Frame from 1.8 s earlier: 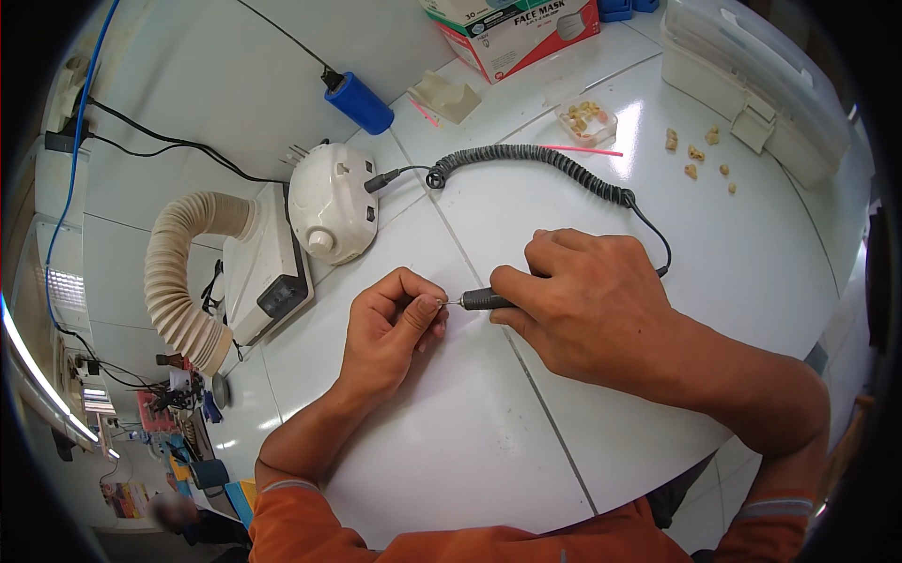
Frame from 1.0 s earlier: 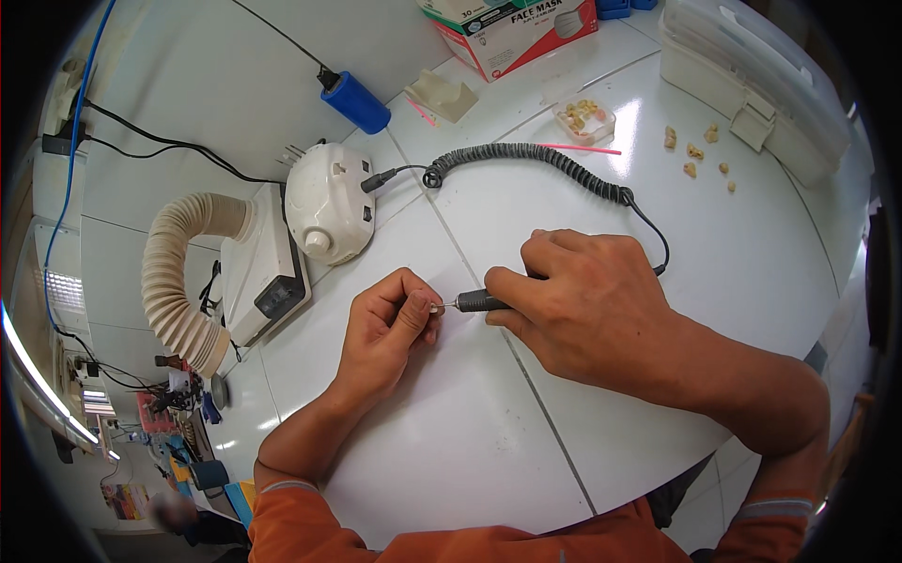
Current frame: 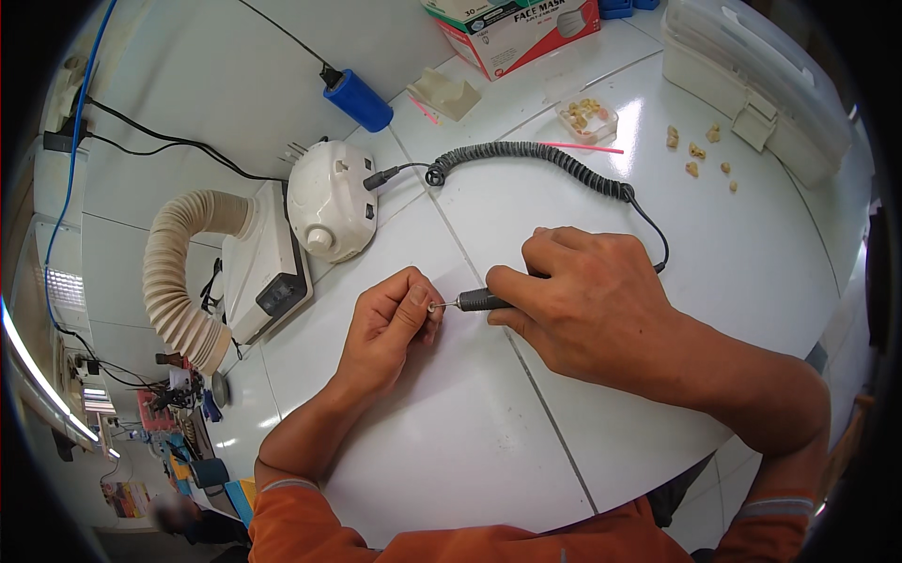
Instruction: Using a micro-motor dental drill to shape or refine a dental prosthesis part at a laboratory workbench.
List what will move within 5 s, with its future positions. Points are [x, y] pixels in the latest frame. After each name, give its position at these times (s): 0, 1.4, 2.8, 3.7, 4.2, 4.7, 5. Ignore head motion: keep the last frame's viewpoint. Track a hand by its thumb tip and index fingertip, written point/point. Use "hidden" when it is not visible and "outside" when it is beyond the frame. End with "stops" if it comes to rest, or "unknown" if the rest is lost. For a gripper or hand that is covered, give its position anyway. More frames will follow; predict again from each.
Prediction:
dark gray dental drill handpiece with coiled cord: [488, 300] [490, 300] [509, 279] [508, 286] [508, 285] [502, 291] [501, 291]
small tooth-colored dental prosthesis piece: [434, 308] [439, 308] [453, 282] [454, 290] stops
left hand: [427, 285]/[434, 314] [431, 285]/[436, 311] [445, 287]/[443, 278] [450, 291]/[453, 288] stops
right hand: [509, 316]/[525, 294] [510, 315]/[530, 293] [512, 300]/[524, 274] [516, 305]/[522, 281] [512, 307]/[531, 285] stops

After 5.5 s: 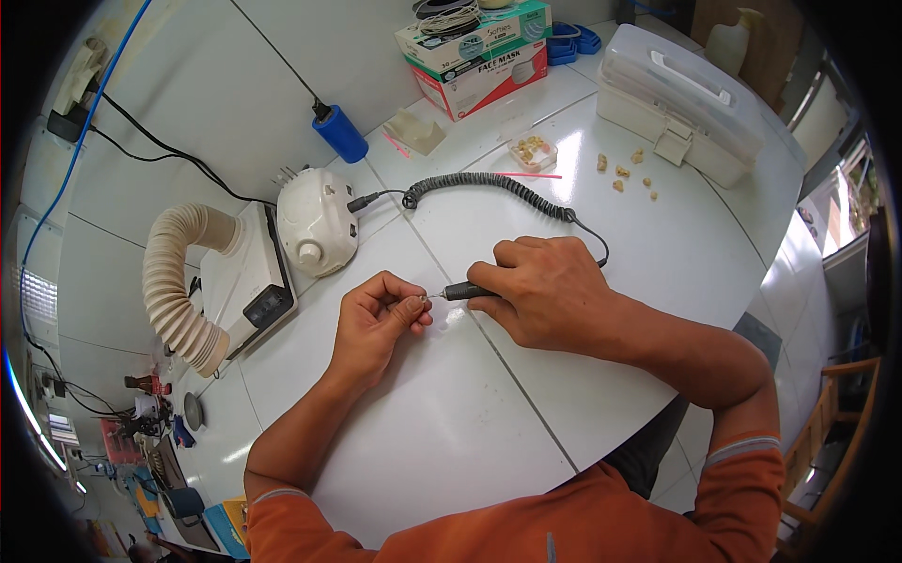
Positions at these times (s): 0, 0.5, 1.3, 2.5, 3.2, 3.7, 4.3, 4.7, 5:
dark gray dental drill handpiece with coiled cord: [472, 290] [471, 291] [466, 289] [468, 285] [463, 292] [464, 291] [465, 293] [509, 241] [570, 132]
small tooth-colored dental prosthesis piece: [424, 297] [425, 299] [421, 296] [417, 292] [421, 300] [422, 303] [423, 307] [421, 299] [445, 275]
left hand: [421, 297]/[420, 297] [420, 297]/[419, 297] [416, 294]/[415, 296] [406, 286]/[413, 293] [408, 286]/[414, 304] [412, 287]/[416, 307] [413, 288]/[418, 309] [410, 287]/[413, 300] [434, 267]/[433, 263]
right hand: [478, 307]/[490, 288] [477, 307]/[490, 287] [474, 308]/[488, 288] [476, 302]/[490, 284] [472, 309]/[482, 287] [474, 310]/[483, 286] [478, 308]/[486, 288] [493, 260]/[505, 244] [546, 138]/[553, 139]

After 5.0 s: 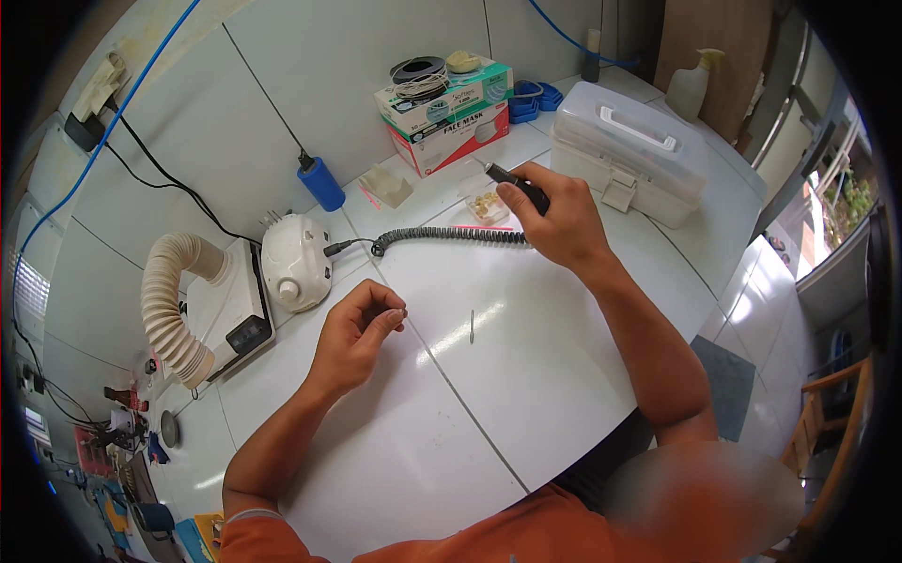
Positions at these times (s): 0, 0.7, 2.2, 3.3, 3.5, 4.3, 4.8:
dark gray dental drill handpiece with coiled cord: [521, 187] [572, 193] [550, 215] [487, 250] [479, 242] [455, 284] [456, 285]
small tooth-colored dental prosthesis piece: [403, 312] hidden hidden hidden [555, 232] stops
left hand: [397, 307]/[396, 304] [543, 235]/[545, 225] [479, 196]/[479, 183] [413, 262]/[417, 257] [392, 259]/[397, 251] [400, 274]/[400, 270] [408, 280]/[409, 273]
right hand: [499, 193]/[507, 193] [564, 142]/[541, 173] [531, 171]/[525, 199] [473, 265]/[491, 254] [470, 251]/[491, 249] [452, 294]/[481, 291] [452, 297]/[481, 294]

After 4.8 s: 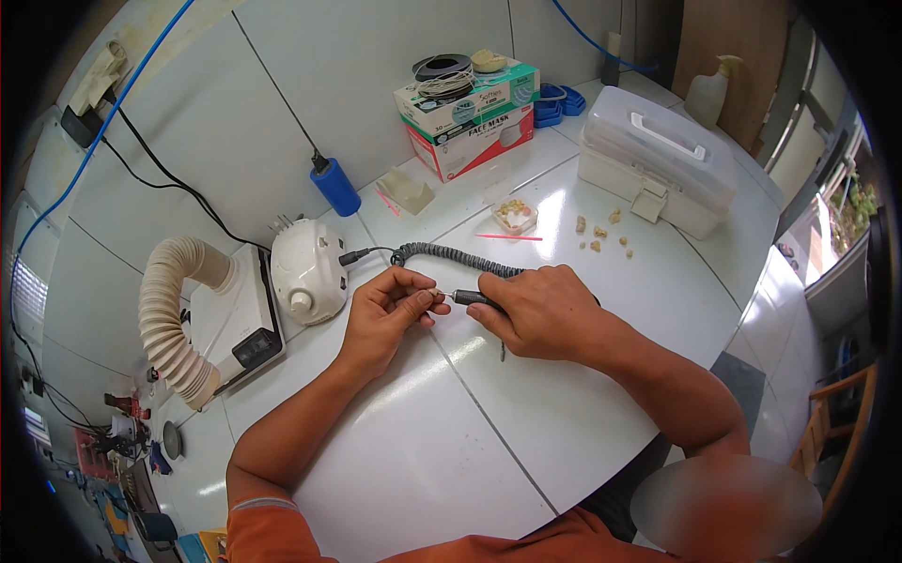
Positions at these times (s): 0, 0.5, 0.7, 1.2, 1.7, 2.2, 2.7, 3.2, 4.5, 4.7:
small tooth-colored dental prosthesis piece: [434, 293] [436, 291] [436, 294] [430, 295] [411, 285] [420, 290] [423, 297] stops
left hand: [429, 293]/[430, 285] [430, 296]/[432, 286] [429, 295]/[428, 292] [422, 295]/[419, 292] [405, 280]/[415, 283] [409, 281]/[418, 294] [415, 285]/[422, 301] [420, 286]/[424, 303] [423, 294]/[426, 295] [423, 295]/[425, 296]

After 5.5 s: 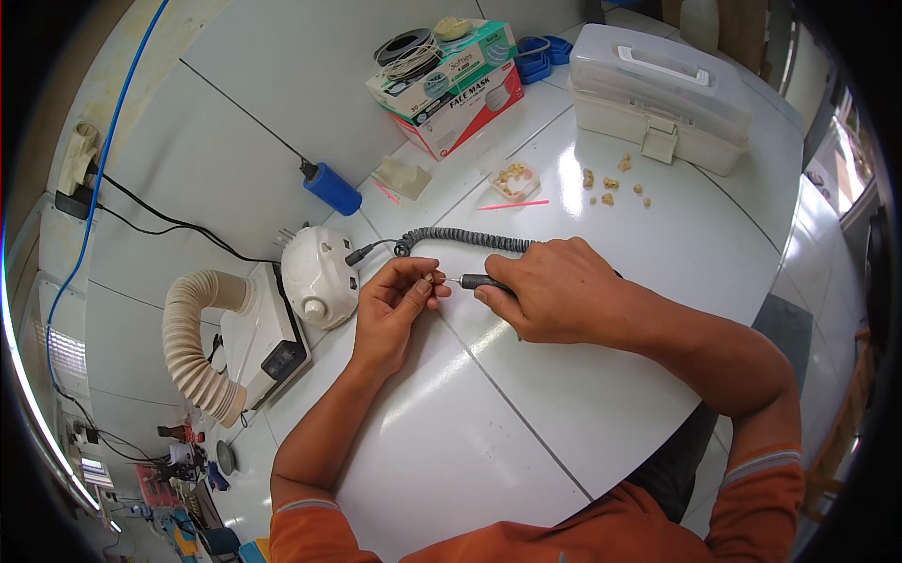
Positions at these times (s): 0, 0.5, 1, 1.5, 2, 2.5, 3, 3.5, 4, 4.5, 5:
small tooth-colored dental prosthesis piece: [430, 277] [435, 281] [446, 286] stops
left hand: [430, 278]/[431, 271] [433, 283]/[437, 274] [441, 290]/[442, 274] [442, 289]/[442, 280] stops

